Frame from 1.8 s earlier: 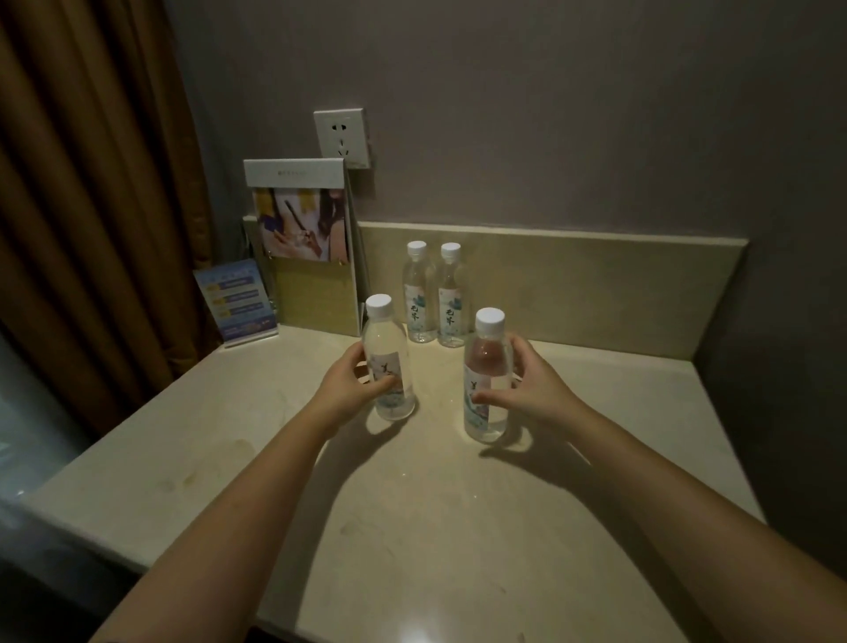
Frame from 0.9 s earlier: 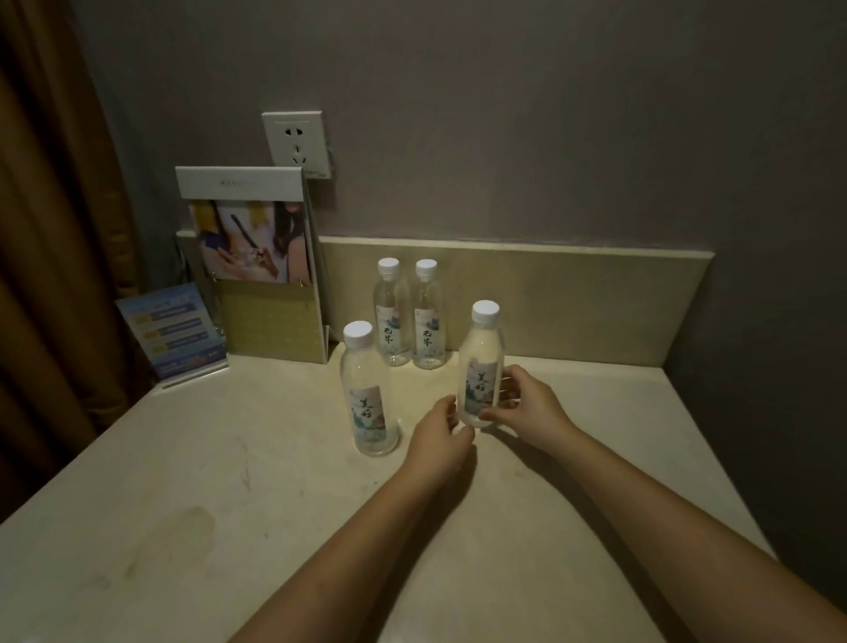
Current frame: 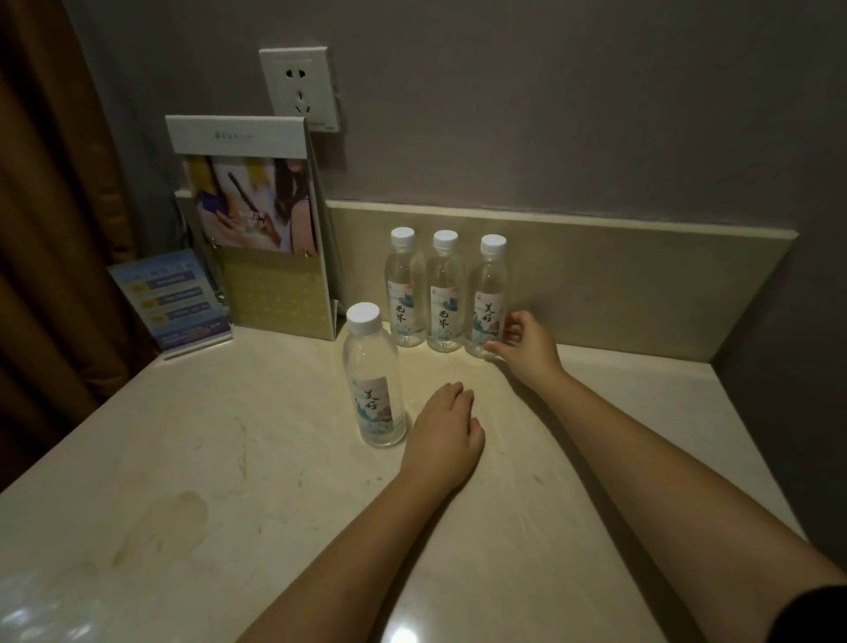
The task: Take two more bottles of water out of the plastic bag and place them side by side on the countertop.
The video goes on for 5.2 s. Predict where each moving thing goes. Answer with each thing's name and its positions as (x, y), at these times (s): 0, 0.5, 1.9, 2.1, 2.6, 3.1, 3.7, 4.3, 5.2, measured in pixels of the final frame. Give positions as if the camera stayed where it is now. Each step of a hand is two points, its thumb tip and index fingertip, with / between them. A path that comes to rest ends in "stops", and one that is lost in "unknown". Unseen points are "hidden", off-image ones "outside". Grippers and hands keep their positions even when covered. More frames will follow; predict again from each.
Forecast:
clear water bottle with white cap: (373, 378) (373, 378) (558, 351) (552, 327) (538, 305) stops
left hand: (473, 413)/(469, 382) (468, 428)/(474, 417) (508, 425)/(492, 379) (508, 426)/(492, 381) (507, 426)/(492, 381) (509, 426)/(493, 382) (509, 426)/(492, 383) (516, 429)/(513, 417) (514, 427)/(506, 399)
right hand: (482, 348)/(501, 325) (481, 349)/(505, 327) (545, 387)/(562, 350) (539, 364)/(557, 329) (525, 341)/(546, 318) (525, 341)/(545, 318) (542, 375)/(570, 346) (636, 453)/(629, 438) (638, 450)/(637, 432)

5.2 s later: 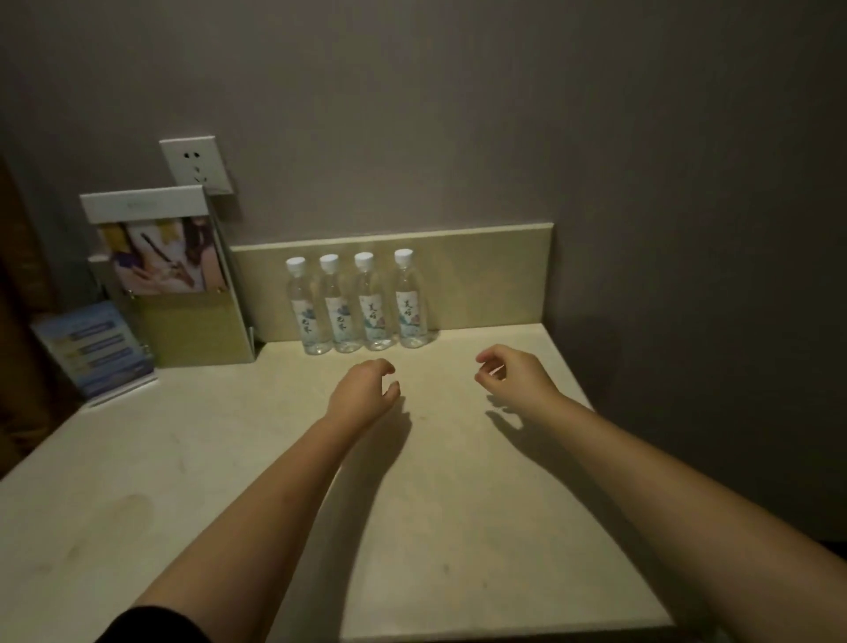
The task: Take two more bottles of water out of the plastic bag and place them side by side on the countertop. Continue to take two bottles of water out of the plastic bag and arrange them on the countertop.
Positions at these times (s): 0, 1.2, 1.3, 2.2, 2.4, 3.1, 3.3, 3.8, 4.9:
left hand: (396, 380)/(390, 365) (412, 367)/(406, 350) (444, 368)/(440, 352) outside outside outside outside outside (738, 567)/(731, 561)
right hand: (477, 374)/(477, 363) (433, 334)/(454, 312) (468, 343)/(480, 329) outside outside outside outside outside (759, 574)/(754, 572)

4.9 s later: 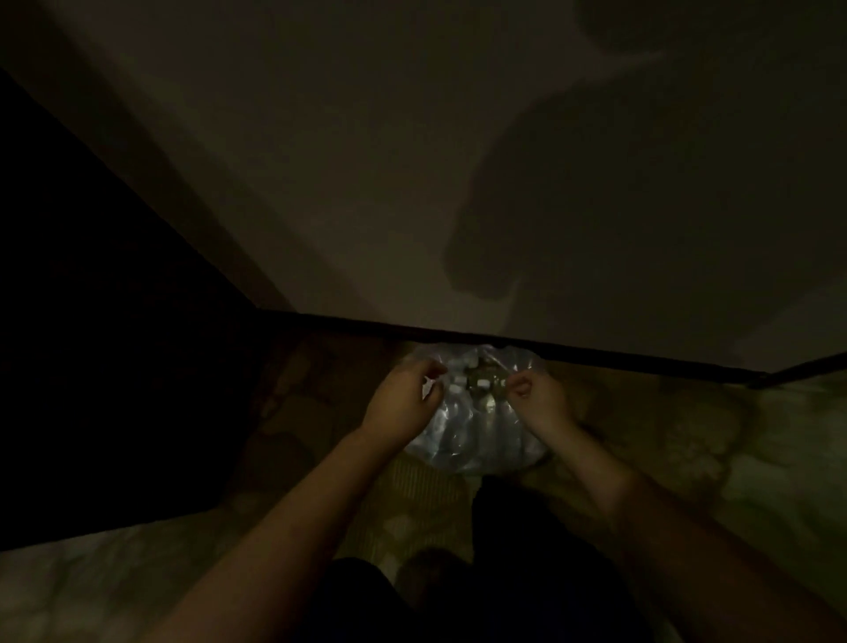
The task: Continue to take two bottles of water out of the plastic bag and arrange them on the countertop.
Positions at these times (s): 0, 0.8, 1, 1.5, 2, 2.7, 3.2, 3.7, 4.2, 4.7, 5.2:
clear water bottle with white cap: (484, 411) (484, 411) (480, 410) (477, 410) (463, 383) (434, 385) (424, 384) (423, 382) (408, 337) hidden hidden
clear water bottle with white cap: hidden (505, 409) (505, 409) (505, 409) hidden hidden (496, 409) (487, 394) (499, 370) hidden hidden
left hand: (442, 381)/(445, 370) (457, 399)/(457, 391) (458, 401)/(458, 392) (457, 401)/(457, 394) (466, 400)/(448, 368) (449, 400)/(435, 378) (440, 404)/(419, 380) (440, 404)/(417, 379) (440, 380)/(401, 349) unknown
right hand: (506, 393)/(505, 388) (484, 395)/(491, 390) (476, 404)/(489, 393) (474, 407)/(493, 385) (454, 380)/(473, 349) (484, 395)/(487, 395) (486, 402)/(503, 393) (474, 402)/(495, 387) (474, 378)/(514, 340) unknown

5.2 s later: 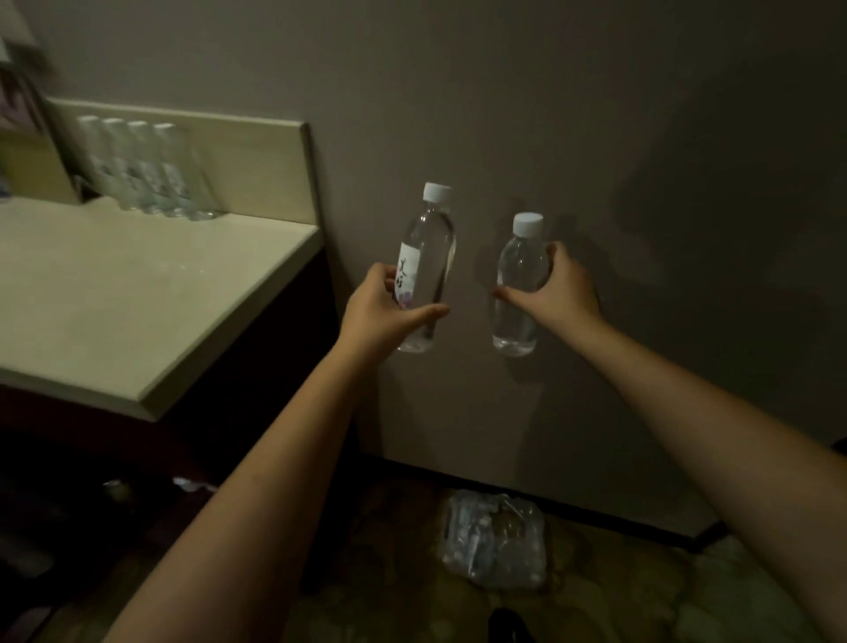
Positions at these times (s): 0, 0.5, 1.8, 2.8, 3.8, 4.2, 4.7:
clear water bottle with white cap: (423, 270) (237, 261) (109, 240) (125, 203) (120, 204) (125, 206) (141, 204)
clear water bottle with white cap: (521, 286) (412, 254) (179, 220) (184, 216) (210, 177) (209, 177) (203, 174)
left hand: (447, 310)/(409, 281) (268, 296)/(221, 269) (140, 258)/(99, 245) (144, 225)/(123, 206) (135, 231)/(114, 205) (138, 233)/(120, 207) (159, 229)/(132, 211)
right hand: (492, 290)/(531, 259) (377, 257)/(419, 222) (157, 232)/(187, 198) (167, 251)/(205, 225) (201, 217)/(230, 198) (196, 216)/(231, 194) (119, 218)/(150, 193)

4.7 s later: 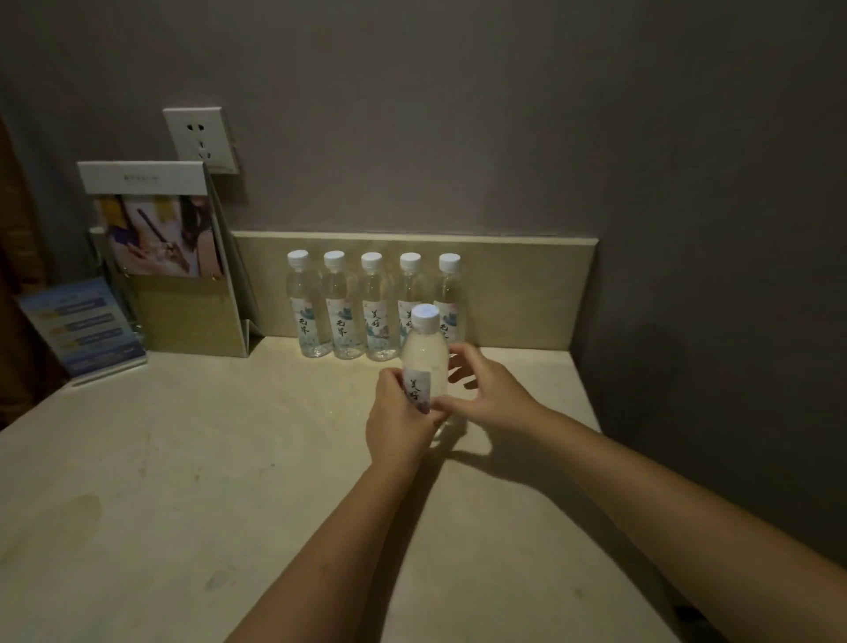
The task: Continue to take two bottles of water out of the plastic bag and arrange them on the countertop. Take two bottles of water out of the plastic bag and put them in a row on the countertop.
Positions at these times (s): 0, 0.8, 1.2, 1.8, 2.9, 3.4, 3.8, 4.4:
clear water bottle with white cap: (425, 371) (502, 326) (488, 314) (486, 312) (484, 315) (484, 315) (484, 315) hidden
left hand: (451, 401)/(411, 381) (466, 433)/(442, 401) (467, 434)/(444, 404) (468, 433)/(445, 404) (600, 442)/(587, 425) outside outside outside
right hand: (426, 402)/(438, 354) (494, 346)/(510, 311) (482, 332)/(495, 298) (482, 333)/(502, 299) (691, 423)/(686, 417) outside outside outside

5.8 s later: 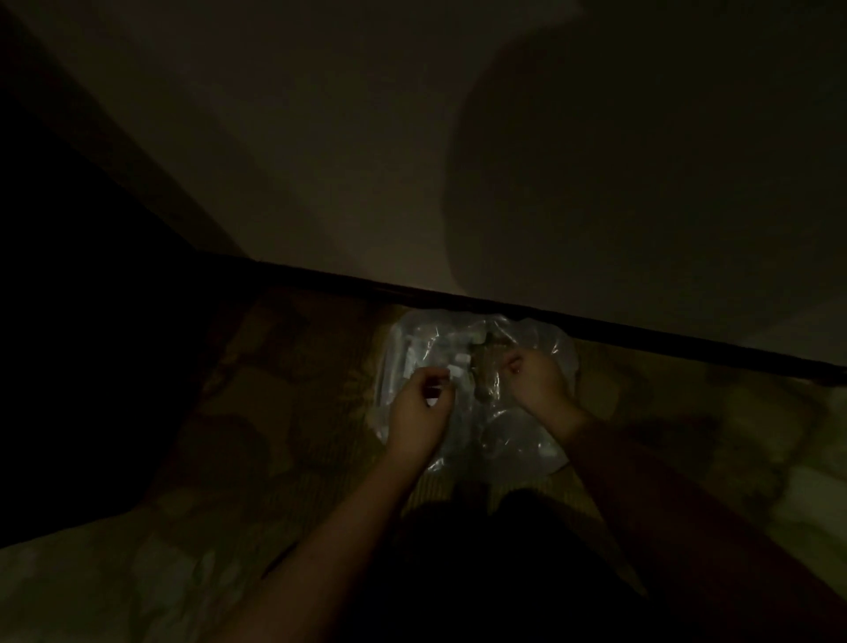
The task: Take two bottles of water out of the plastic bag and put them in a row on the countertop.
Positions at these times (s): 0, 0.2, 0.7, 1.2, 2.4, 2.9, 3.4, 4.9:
clear water bottle with white cap: hidden hidden (458, 392) (475, 388) (415, 321) (396, 329) hidden hidden
clear water bottle with white cap: hidden hidden hidden hidden (486, 404) (508, 370) (782, 245) hidden
left hand: (450, 384)/(451, 374) (457, 359)/(458, 349) (443, 352)/(447, 340) (441, 346)/(443, 337) (433, 326)/(406, 296) (427, 340)/(381, 307) unknown
right hand: (506, 367)/(500, 366) (498, 378)/(493, 380) (462, 379)/(465, 370) (465, 380)/(473, 382) (470, 383)/(485, 388) (487, 373)/(521, 335) (702, 247)/(845, 78) unknown

